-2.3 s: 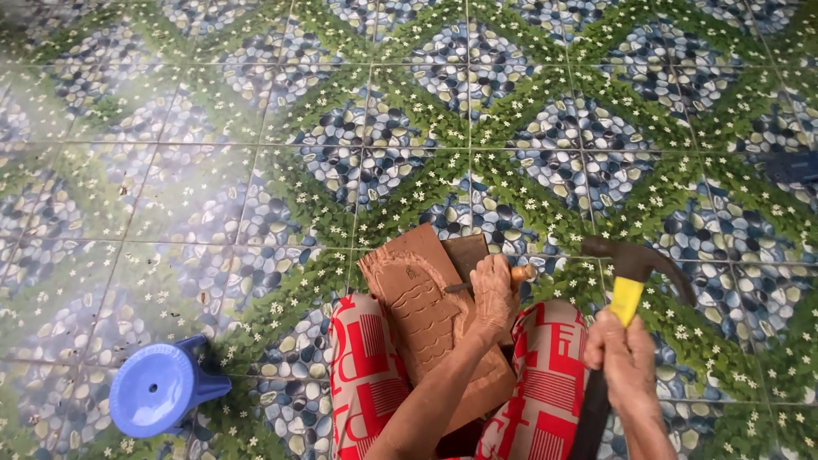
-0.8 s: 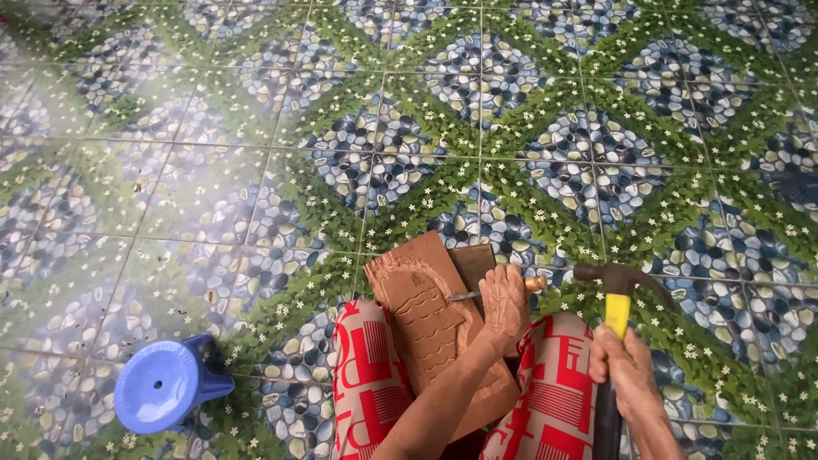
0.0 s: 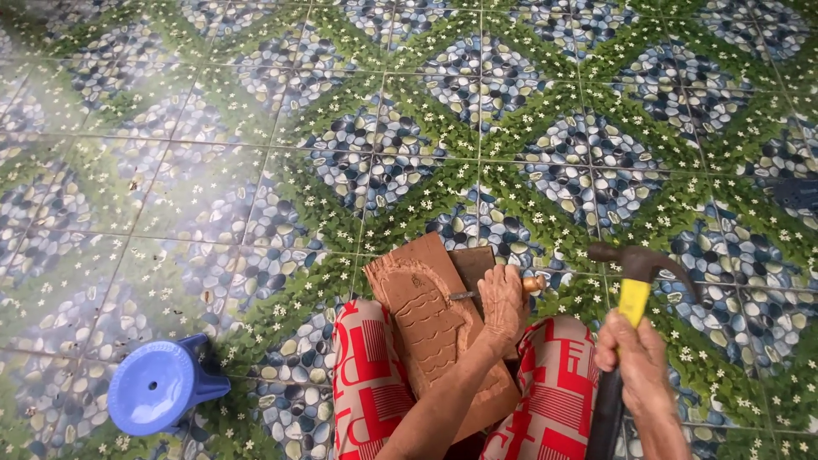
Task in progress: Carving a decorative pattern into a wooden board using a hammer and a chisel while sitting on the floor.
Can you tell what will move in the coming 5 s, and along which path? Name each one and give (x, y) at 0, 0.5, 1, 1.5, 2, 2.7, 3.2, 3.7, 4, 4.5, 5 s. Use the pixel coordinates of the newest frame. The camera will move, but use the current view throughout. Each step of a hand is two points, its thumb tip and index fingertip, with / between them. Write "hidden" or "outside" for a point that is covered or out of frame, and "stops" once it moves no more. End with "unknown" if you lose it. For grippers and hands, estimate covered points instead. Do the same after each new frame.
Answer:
claw hammer with yellow and black handle: (625, 330) (598, 334) (600, 328) (602, 326) (624, 321) (619, 329) (602, 335) (612, 333) (604, 337) (615, 333) (598, 341)
right hand: (615, 318)/(606, 318) (582, 322)/(578, 324) (586, 316)/(580, 321) (591, 315)/(586, 319) (613, 304)/(606, 310) (607, 313)/(604, 322) (581, 338)/(578, 326) (600, 322)/(593, 324) (588, 329)/(584, 333) (602, 314)/(598, 319) (583, 332)/(584, 339)

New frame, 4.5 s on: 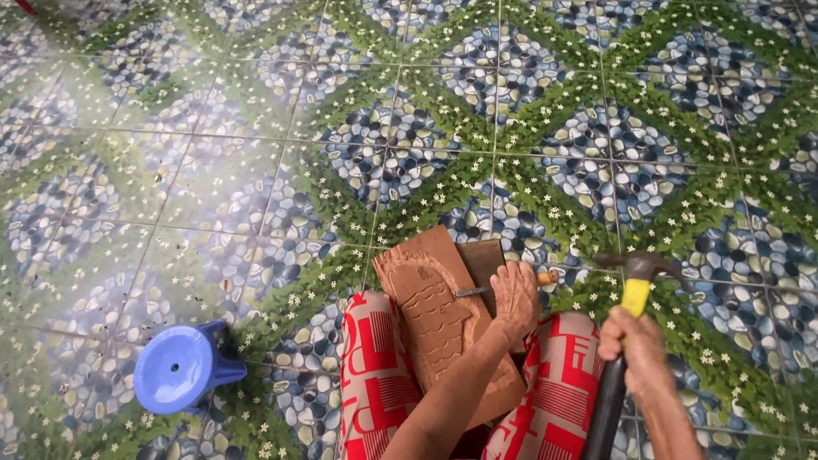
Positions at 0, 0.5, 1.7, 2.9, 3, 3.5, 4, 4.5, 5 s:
claw hammer with yellow and black handle: (626, 330) (608, 338) (617, 336) (641, 322) (634, 319) (626, 315) (601, 323) (613, 319) (636, 315)
right hand: (613, 310)/(609, 315) (593, 328)/(594, 335) (601, 321)/(601, 326) (631, 302)/(625, 307) (624, 304)/(618, 307) (614, 295)/(611, 301) (585, 306)/(585, 314) (601, 299)/(596, 303) (624, 293)/(620, 301)

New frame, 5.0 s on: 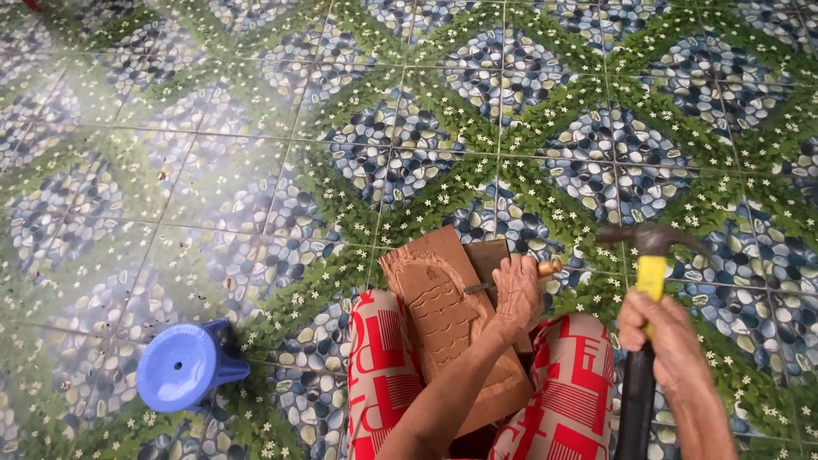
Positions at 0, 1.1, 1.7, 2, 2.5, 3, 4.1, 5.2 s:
claw hammer with yellow and black handle: (645, 316) (625, 311) (643, 308) (641, 313) (629, 311) (621, 324) (585, 354) (592, 361)
wood-handled chisel: (513, 279) (507, 276) (510, 278) (510, 277) (510, 278) (509, 281) (432, 303) (467, 329)
left hand: (536, 281)/(532, 273) (528, 280)/(526, 265) (529, 282)/(529, 269) (528, 275)/(528, 269) (530, 276)/(531, 272) (534, 281)/(531, 272) (470, 323)/(460, 299) (511, 362)/(497, 320)
right hand: (634, 294)/(629, 302) (610, 288)/(608, 292) (633, 285)/(627, 292) (628, 292)/(622, 297) (614, 289)/(612, 294) (605, 308)/(599, 308) (567, 339)/(571, 346) (582, 338)/(589, 351)

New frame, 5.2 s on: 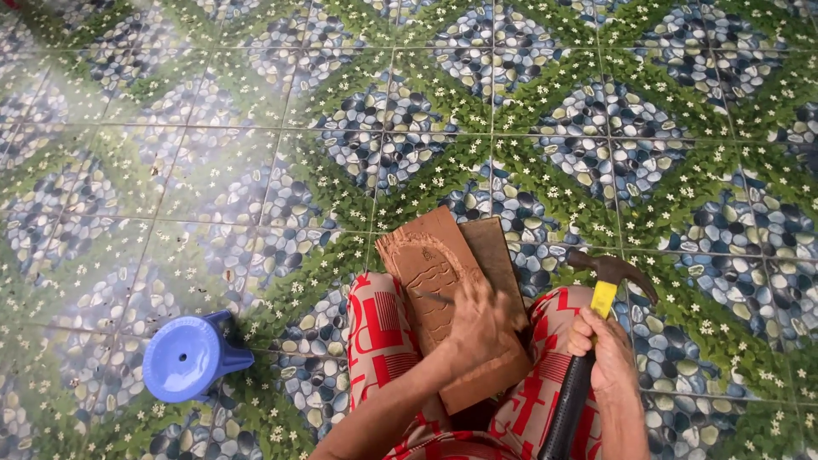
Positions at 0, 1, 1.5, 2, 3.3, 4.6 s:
claw hammer with yellow and black handle: (591, 332) (594, 333) (596, 336) (601, 408) (563, 415) (579, 296)
wood-handled chisel: (467, 308) (498, 299) (496, 304) (491, 304) (483, 301) (431, 228)
left hand: (512, 338)/(496, 298) (537, 303)/(520, 304) (527, 316)/(516, 316) (519, 312)/(508, 317) (512, 312)/(500, 319) (436, 197)/(428, 215)
right hand: (580, 311)/(588, 323) (583, 315)/(588, 324) (583, 316)/(589, 327) (584, 400)/(589, 410) (549, 414)/(559, 401) (558, 276)/(554, 283)

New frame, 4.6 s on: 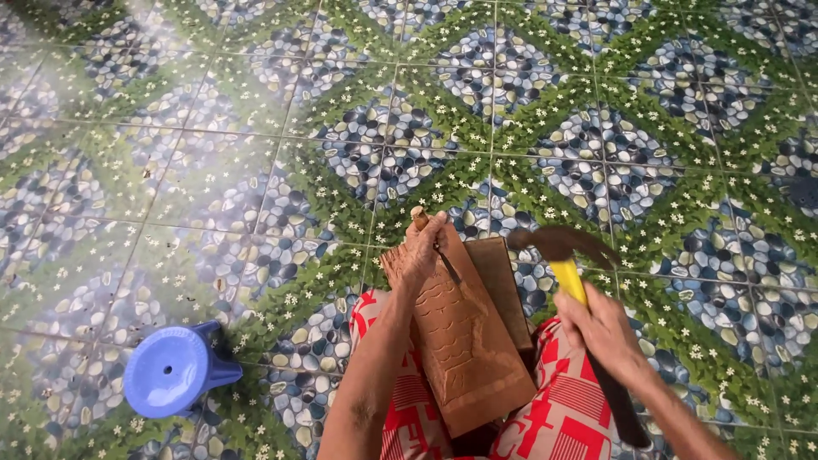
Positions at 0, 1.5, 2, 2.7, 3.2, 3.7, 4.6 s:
claw hammer with yellow and black handle: (584, 319) (487, 182) (499, 189) (483, 184) (488, 187) (493, 177) (494, 175)
wood-handled chisel: (436, 245) (448, 256) (443, 247) (448, 253) (447, 254) (449, 258) (453, 259)
left hand: (442, 215)/(433, 232) (462, 231)/(455, 235) (460, 223)/(451, 230) (466, 225)/(452, 232) (463, 232)/(453, 233) (466, 236)/(458, 237) (467, 239)/(453, 237)
right hand: (565, 299)/(559, 306) (437, 188)/(445, 190) (450, 189)/(460, 189) (427, 186)/(442, 183) (441, 187)/(451, 187) (449, 189)/(453, 189) (449, 169)/(452, 182)

